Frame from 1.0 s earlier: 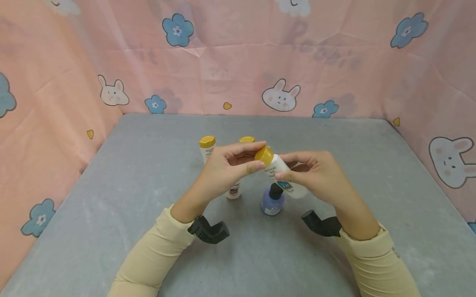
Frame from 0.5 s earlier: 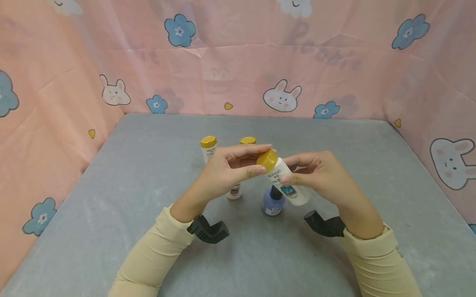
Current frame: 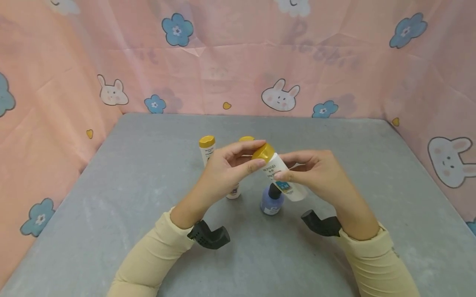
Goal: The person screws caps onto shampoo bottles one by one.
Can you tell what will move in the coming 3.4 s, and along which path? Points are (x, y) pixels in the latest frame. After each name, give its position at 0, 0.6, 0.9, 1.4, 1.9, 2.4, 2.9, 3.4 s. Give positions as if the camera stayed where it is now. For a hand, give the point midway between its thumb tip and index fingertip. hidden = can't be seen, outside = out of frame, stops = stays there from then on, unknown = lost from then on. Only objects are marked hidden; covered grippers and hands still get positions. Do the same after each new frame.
white shampoo bottle with gold cap: (280, 173) (280, 175) (280, 177) (280, 175) (280, 176) (281, 180) (282, 182) (294, 157)
right hand: (280, 169) (280, 170) (280, 172) (281, 170) (281, 171) (282, 173) (283, 174) (298, 148)

